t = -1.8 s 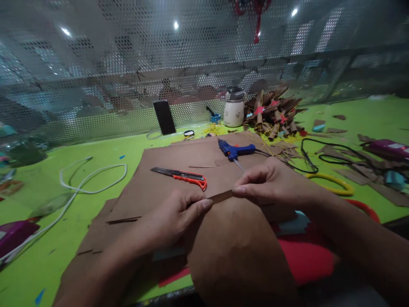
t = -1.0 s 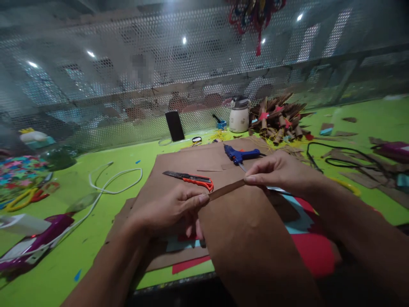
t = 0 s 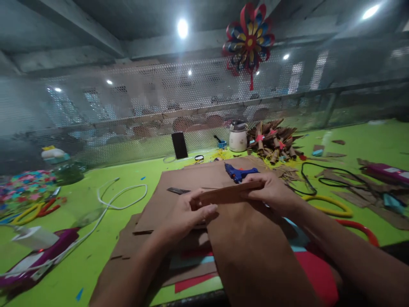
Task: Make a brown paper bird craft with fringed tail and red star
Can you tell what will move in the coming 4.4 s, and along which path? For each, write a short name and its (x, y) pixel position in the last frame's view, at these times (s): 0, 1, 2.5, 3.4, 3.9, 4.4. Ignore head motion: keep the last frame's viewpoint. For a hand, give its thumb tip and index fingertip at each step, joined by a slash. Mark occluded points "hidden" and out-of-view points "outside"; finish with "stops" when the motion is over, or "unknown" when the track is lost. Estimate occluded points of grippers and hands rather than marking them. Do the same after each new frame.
long brown paper sheet: (251, 243) (248, 236) (276, 283) hidden outside hidden
left hand: (218, 206)/(217, 199) (217, 206)/(223, 202) (230, 219)/(235, 225) unknown
right hand: (240, 196)/(245, 194) (243, 188)/(241, 189) (272, 227)/(240, 202) (333, 288)/(297, 273) (228, 183)/(238, 185) outside/(283, 275)

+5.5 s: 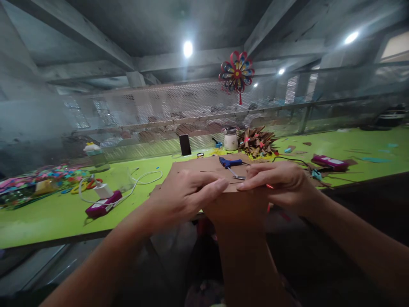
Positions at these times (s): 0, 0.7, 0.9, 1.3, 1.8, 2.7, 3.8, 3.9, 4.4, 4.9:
long brown paper sheet: (243, 243) (243, 244) (241, 244) (247, 251) (255, 254) (258, 257) (249, 250) (248, 249) (248, 246) (238, 242)
left hand: (226, 191)/(233, 192) (237, 200)/(233, 211) (232, 201)/(229, 211) (230, 208)/(235, 210) (233, 213)/(234, 218) (238, 216)/(243, 216) (222, 208)/(219, 217) (221, 205)/(216, 215) (211, 202)/(204, 216) (204, 196)/(201, 206)
right hand: (251, 191)/(238, 194) (257, 194)/(242, 195) (258, 205)/(238, 183) (245, 204)/(243, 204) (254, 204)/(251, 204) (247, 207)/(243, 211) (247, 200)/(244, 203) (247, 197)/(245, 201) (242, 189)/(241, 195) (241, 185)/(236, 192)

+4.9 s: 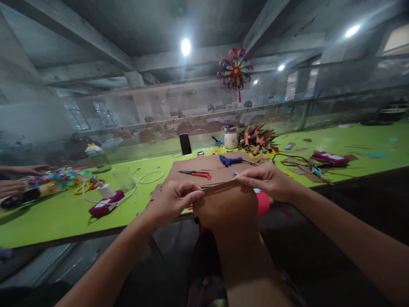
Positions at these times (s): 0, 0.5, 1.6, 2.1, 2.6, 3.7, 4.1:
long brown paper sheet: (238, 237) (245, 230) (249, 218) (248, 231) (244, 221) (250, 230) (252, 234)
left hand: (204, 194)/(201, 204) (205, 186)/(208, 189) (213, 170)/(214, 171) (217, 186)/(221, 188) (225, 187)/(223, 198) (219, 207)/(224, 210) (227, 207)/(233, 208)
right hand: (241, 182)/(236, 189) (245, 181)/(228, 165) (232, 166)/(226, 163) (233, 181)/(227, 181) (236, 179)/(226, 187) (237, 199)/(235, 197) (236, 199)/(234, 199)

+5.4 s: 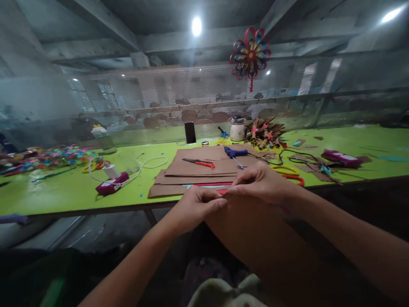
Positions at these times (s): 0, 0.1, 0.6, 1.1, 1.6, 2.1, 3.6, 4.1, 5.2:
long brown paper sheet: (262, 240) (262, 240) (256, 227) (248, 227) (236, 210) (242, 231) (228, 240) (228, 236) (224, 236)
left hand: (228, 202)/(220, 214) (224, 203)/(222, 214) (217, 199)/(226, 202) (219, 200)/(222, 198) (213, 209)/(221, 205) (215, 211)/(226, 210) (197, 207)/(192, 216) (210, 197)/(210, 204) (201, 190)/(204, 185)
right hand: (231, 192)/(231, 195) (231, 188)/(232, 192) (234, 182)/(236, 185) (239, 183)/(241, 187) (243, 198)/(241, 204) (246, 202)/(244, 209) (233, 198)/(242, 205) (236, 194)/(238, 199) (241, 189)/(229, 184)

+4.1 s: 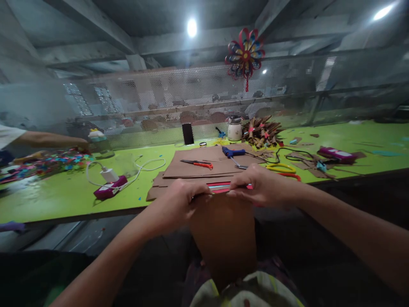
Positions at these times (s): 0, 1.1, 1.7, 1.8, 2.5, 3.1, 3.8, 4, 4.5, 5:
long brown paper sheet: (226, 235) (222, 235) (220, 235) (221, 235) (224, 236) (225, 237) (226, 236) (227, 238) (227, 246) (228, 243)
left hand: (207, 197)/(208, 204) (199, 191)/(202, 185) (205, 191)/(207, 189) (203, 190)/(205, 190) (209, 199)/(209, 194) (208, 197)/(201, 181) (205, 198)/(205, 186) (205, 196)/(207, 185) (213, 201)/(218, 192) (217, 204)/(221, 199)
right hand: (233, 194)/(235, 198) (238, 188)/(226, 184) (239, 189)/(230, 186) (240, 188)/(230, 185) (250, 195)/(241, 194) (249, 197)/(241, 193) (239, 191)/(234, 198) (237, 190)/(231, 189) (227, 197)/(215, 194) (231, 198)/(217, 196)

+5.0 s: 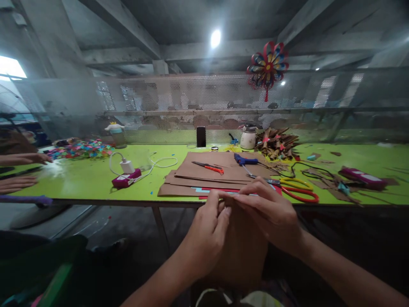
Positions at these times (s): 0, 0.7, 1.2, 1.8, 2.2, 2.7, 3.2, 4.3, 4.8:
long brown paper sheet: (242, 250) (239, 250) (238, 256) (238, 254) (240, 257) (240, 256) (236, 244) (226, 236) (225, 238)
left hand: (232, 208)/(237, 204) (231, 207)/(236, 201) (228, 207)/(230, 211) (228, 207)/(229, 216) (230, 207)/(228, 216) (230, 204)/(234, 210) (233, 194)/(231, 195) (223, 185)/(224, 177) (222, 183)/(225, 179)
right hand: (247, 204)/(233, 200) (243, 209)/(232, 200) (243, 210)/(231, 203) (242, 218)/(231, 206) (239, 210)/(229, 202) (236, 208)/(231, 209) (236, 201)/(231, 202) (237, 193)/(231, 192) (255, 197)/(245, 194)

